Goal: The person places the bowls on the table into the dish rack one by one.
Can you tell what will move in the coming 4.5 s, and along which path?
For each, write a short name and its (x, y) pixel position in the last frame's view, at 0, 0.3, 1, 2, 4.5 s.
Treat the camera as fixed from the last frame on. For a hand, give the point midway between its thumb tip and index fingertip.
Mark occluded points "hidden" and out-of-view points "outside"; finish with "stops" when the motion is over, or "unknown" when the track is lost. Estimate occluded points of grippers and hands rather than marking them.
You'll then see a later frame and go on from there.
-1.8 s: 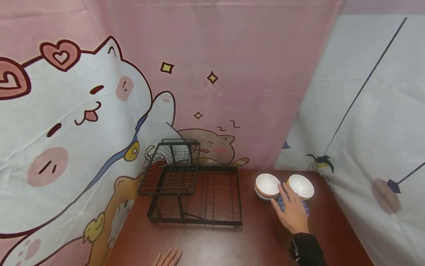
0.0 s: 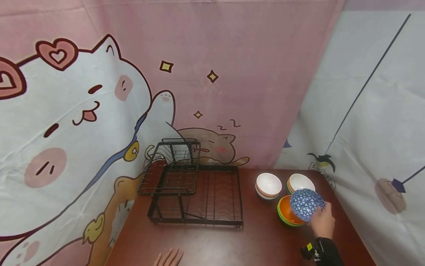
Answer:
blue patterned bowl: (307, 205) (298, 200) (248, 193) (230, 188) (208, 183)
black wire dish rack: (193, 190) (193, 190) (193, 190) (193, 190) (197, 199)
right hand: (324, 207) (314, 200) (259, 188) (245, 206) (250, 228)

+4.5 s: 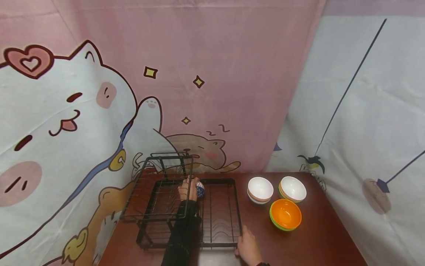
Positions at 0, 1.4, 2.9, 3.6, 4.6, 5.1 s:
blue patterned bowl: (199, 190) (188, 190) stops
orange bowl: (286, 214) (286, 214) (286, 214) (285, 213) (281, 199) (246, 201)
left hand: (192, 181) (220, 182) (189, 265) stops
right hand: (242, 235) (240, 232) (297, 215) (298, 218) (294, 204) (259, 200)

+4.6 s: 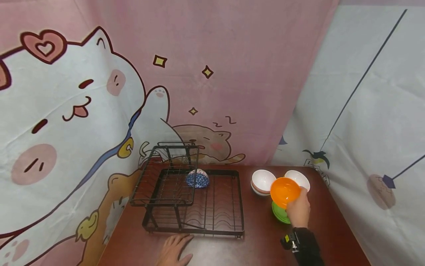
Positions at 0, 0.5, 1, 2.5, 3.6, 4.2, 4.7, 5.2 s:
orange bowl: (285, 192) (250, 192) (244, 193) (213, 182) hidden (203, 185) (191, 184) (196, 185)
left hand: (190, 248) (190, 249) (209, 253) (211, 181) unknown
right hand: (298, 197) (263, 192) (257, 192) (244, 204) (242, 209) stops

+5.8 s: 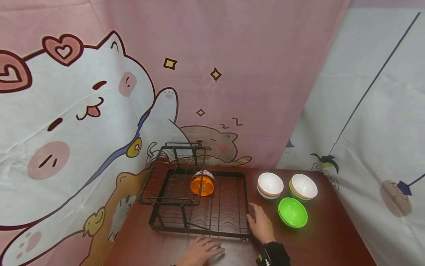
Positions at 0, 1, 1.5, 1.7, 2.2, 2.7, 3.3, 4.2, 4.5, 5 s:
green bowl: (293, 212) (293, 212) (293, 213) (293, 215) (300, 206) (304, 207) (286, 196) (242, 200) (239, 196) (222, 187)
left hand: (219, 265) outside outside outside outside outside (226, 260) (237, 200) (231, 192) (217, 186)
right hand: (248, 211) (308, 210) (309, 218) (311, 217) (318, 213) (312, 217) (296, 200) (251, 197) (251, 195) (260, 209)

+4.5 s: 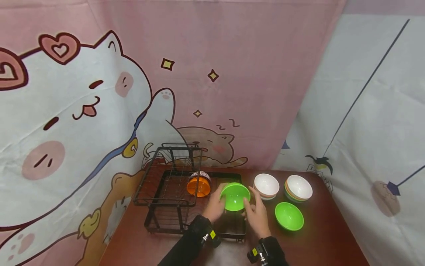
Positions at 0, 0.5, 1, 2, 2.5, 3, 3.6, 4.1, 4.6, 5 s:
green bowl: (235, 197) (219, 187) (207, 191) hidden hidden (203, 193) (197, 193) stops
left hand: (228, 193) (213, 187) (199, 187) unknown
right hand: (247, 196) (256, 209) (257, 223) stops

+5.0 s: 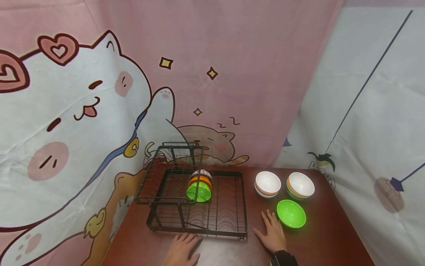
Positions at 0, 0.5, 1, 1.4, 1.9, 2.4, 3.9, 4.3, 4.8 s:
green bowl: (291, 214) (291, 214) (292, 215) (296, 214) (296, 199) (285, 196) (236, 200) (221, 196) (210, 195)
left hand: (199, 250) (199, 250) (199, 250) (199, 250) (199, 250) (200, 250) (226, 197) (213, 192) (205, 193)
right hand: (258, 224) (299, 207) (306, 224) (310, 221) (310, 203) (299, 197) (250, 193) (277, 197) (284, 215)

